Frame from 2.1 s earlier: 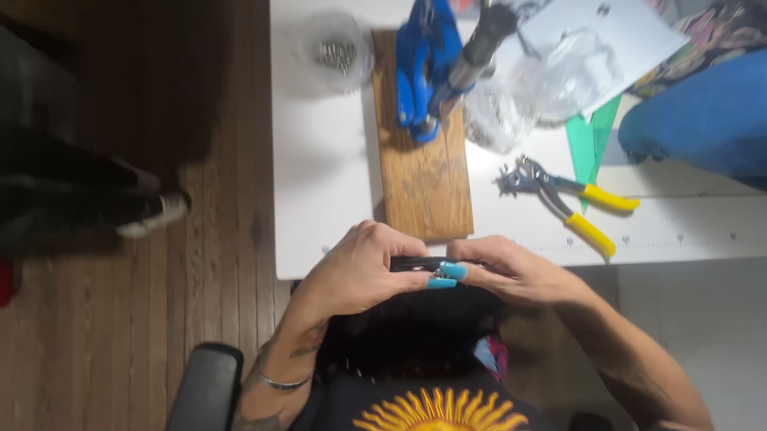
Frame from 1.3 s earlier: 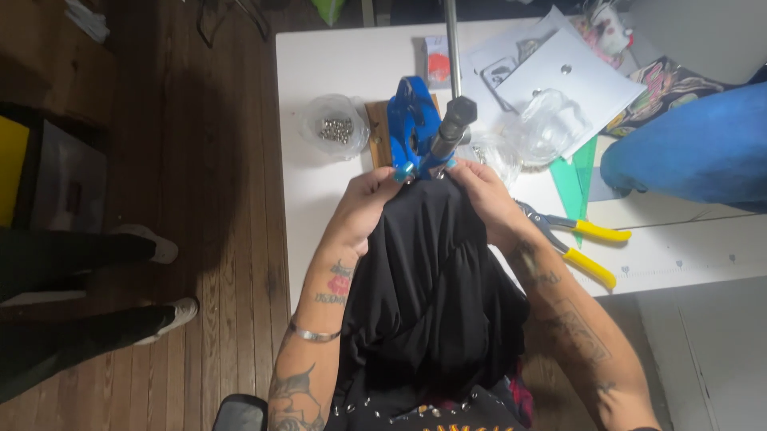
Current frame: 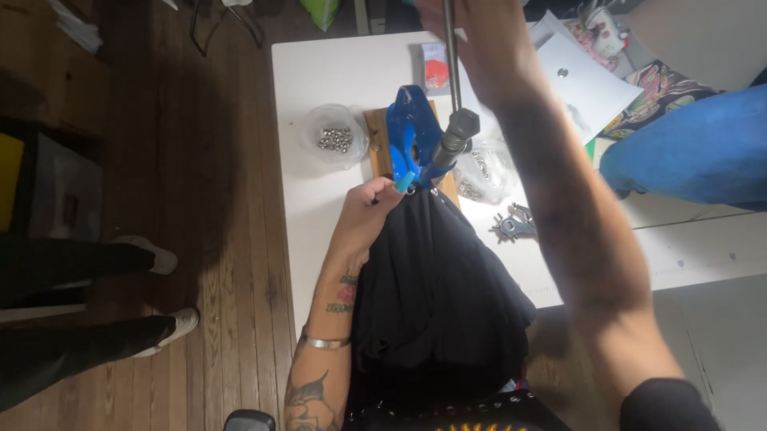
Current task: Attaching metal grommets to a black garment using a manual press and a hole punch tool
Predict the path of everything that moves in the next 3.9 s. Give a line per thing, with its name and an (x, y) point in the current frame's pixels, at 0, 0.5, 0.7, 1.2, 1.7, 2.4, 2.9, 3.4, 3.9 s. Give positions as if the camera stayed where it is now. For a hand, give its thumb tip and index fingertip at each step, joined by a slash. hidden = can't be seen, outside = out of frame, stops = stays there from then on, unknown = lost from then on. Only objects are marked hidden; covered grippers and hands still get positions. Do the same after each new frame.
black garment with grommets: (437, 293) (434, 295) (436, 299) (439, 298) (430, 295) (437, 292) (445, 293) (448, 340) (439, 382)
metal lever of the grommet press: (453, 54) (531, 98) (516, 124) (520, 164) (503, 190) (452, 42) (472, 76) stops
left hand: (403, 185)/(394, 207) (408, 193)/(407, 207) (410, 192)/(405, 210) (412, 189)/(398, 211) (408, 191)/(401, 210) (401, 190)/(402, 204) (411, 174)/(411, 190) (444, 299)/(428, 274) (451, 325)/(439, 306)
right hand: (441, 24)/outside outside outside/(645, 42) (572, 160)/(679, 218) (693, 309)/(630, 306) outside (446, 182)/(453, 204) (457, 265)/(458, 259) (469, 327)/(460, 318)

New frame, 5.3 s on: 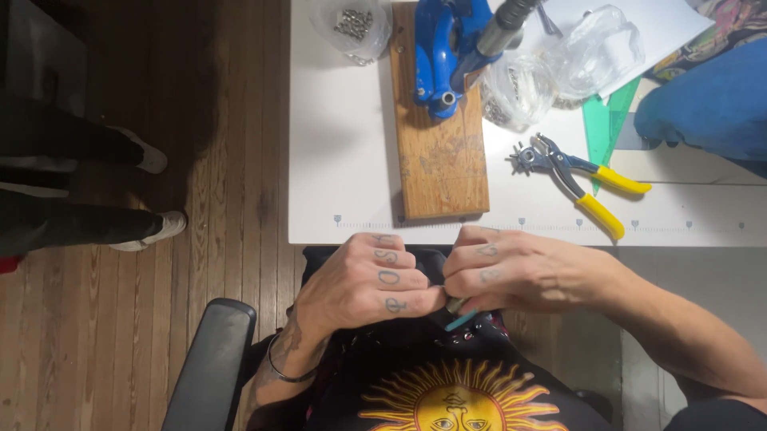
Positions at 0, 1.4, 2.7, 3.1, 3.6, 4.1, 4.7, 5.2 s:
black garment with grommets: (419, 269) (426, 274) (434, 276) (433, 275) (432, 271) (434, 270) (402, 299) (402, 299)
small metal press die: (454, 304) (447, 316) (455, 339) (455, 329) (455, 316) (455, 303) (498, 213) (481, 130)
left hand: (441, 300)/(439, 306) (432, 317)/(422, 324) (441, 342)/(437, 345) (444, 337)/(429, 337) (432, 328)/(429, 331) (439, 310)/(433, 305) (358, 268)/(356, 265) (315, 286)/(313, 280)
right hand: (454, 310)/(439, 302) (453, 322)/(433, 317) (463, 340)/(462, 335) (457, 323)/(449, 328) (451, 328)/(446, 319) (462, 307)/(458, 297) (517, 206)/(515, 195) (498, 147)/(523, 137)

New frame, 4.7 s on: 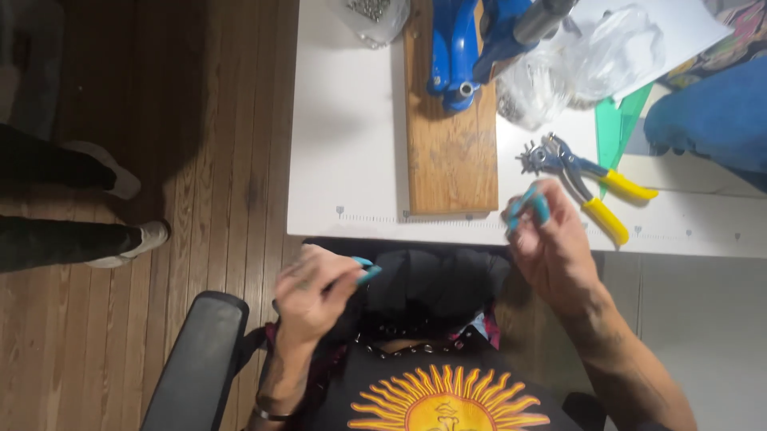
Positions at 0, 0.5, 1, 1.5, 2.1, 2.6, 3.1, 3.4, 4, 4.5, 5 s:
black garment with grommets: (417, 293) (417, 293) (417, 293) (417, 293) (409, 299) (472, 355) (470, 382) outside (436, 267) (459, 230) (464, 203)
small metal press die: (513, 215) (505, 126) (472, 89) (473, 90) hidden hidden hidden hidden hidden hidden hidden
left hand: (365, 267)/(363, 264) (322, 286)/(318, 279) (308, 304)/(304, 298) (335, 285)/(331, 285) (352, 336)/(374, 302) (442, 375)/(427, 348) (377, 336)/(365, 344) outside (414, 172)/(412, 182) (426, 159)/(428, 179) (439, 156)/(432, 167)
right hand: (535, 209)/(532, 198) (521, 146)/(550, 137) (463, 99)/(484, 95) (465, 99)/(470, 89) (436, 335)/(433, 337) (556, 315)/(551, 303) (605, 334)/(619, 313) outside (528, 192)/(517, 163) (520, 160)/(506, 174) (493, 149)/(490, 159)

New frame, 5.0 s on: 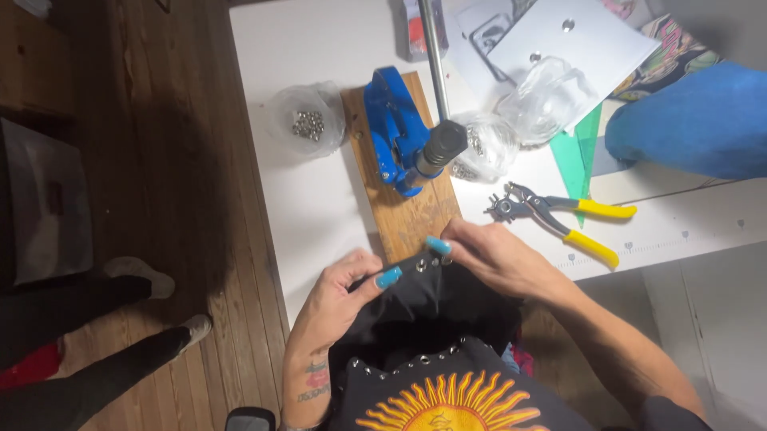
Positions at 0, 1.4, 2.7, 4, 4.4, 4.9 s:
black garment with grommets: (429, 305) (412, 316) (414, 320) (402, 342) stops
yellow-handled hole punch pliers: (546, 212) (559, 211) (598, 383) (449, 250) (455, 249) (446, 261)
left hand: (391, 277)/(388, 285) (390, 247)/(384, 269) (387, 256)/(380, 258) (391, 262)/(376, 263) (389, 256)/(373, 259) (392, 263)/(375, 263)
right hand: (444, 245)/(448, 249) (584, 218)/(577, 193) (542, 386)/(506, 379) (477, 223)/(481, 193) (493, 224)/(495, 197) (479, 235)/(488, 208)

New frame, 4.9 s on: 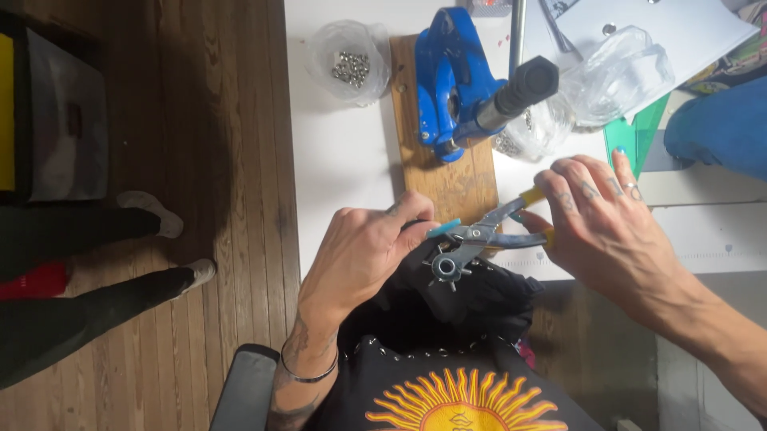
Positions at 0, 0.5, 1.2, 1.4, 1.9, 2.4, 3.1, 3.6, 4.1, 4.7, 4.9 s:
black garment with grommets: (449, 309) (450, 302) (452, 303) (452, 303) (454, 306) (465, 306) (447, 308) (479, 319) (446, 321) (448, 330) (450, 331)
yellow-handled hole punch pliers: (489, 233) (485, 235) (485, 235) (485, 236) (492, 235) (542, 264) (603, 214) (621, 233) stops
left hand: (434, 226)/(418, 223) (437, 226)/(418, 220) (433, 225)/(418, 220) (434, 225)/(419, 220) (443, 235)/(427, 228) (497, 242)/(483, 236) (434, 253)/(396, 242) (418, 278)/(417, 287) (396, 272)/(383, 296) (400, 277)/(385, 301) (403, 281)/(389, 305)
right hand: (528, 212)/(545, 183) (533, 224)/(528, 204) (543, 224)/(530, 204) (533, 227)/(534, 211) (522, 216)/(533, 207) (580, 287)/(567, 241) (598, 238)/(659, 204) (583, 136)/(592, 135) (539, 119)/(543, 105) (549, 114)/(566, 110) (523, 122)/(528, 99)

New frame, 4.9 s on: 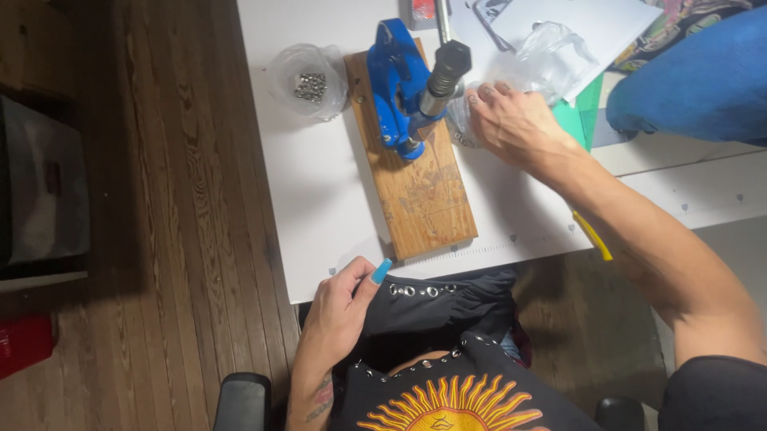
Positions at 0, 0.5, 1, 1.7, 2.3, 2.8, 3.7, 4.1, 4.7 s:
black garment with grommets: (431, 311) (431, 312) (426, 314) (427, 314) (428, 323) (421, 319) (416, 328) stops
small silver grommet: hidden hidden hidden hidden (487, 97) (416, 257) hidden hidden hidden
left hand: (380, 270)/(371, 295) (382, 271)/(371, 298) (380, 275)/(369, 299) (379, 279)/(369, 302) (382, 280)/(372, 304) (382, 270)/(383, 289) (389, 261)/(385, 265) (387, 260)/(375, 255) (416, 230)/(399, 231)
right hand: (474, 112)/(476, 91) (469, 103)/(479, 97) (484, 96)/(485, 89) (497, 90)/(489, 63) (505, 96)/(506, 92) (427, 255)/(426, 244) (397, 254)/(395, 258) (398, 259)/(390, 257) (419, 240)/(404, 242)

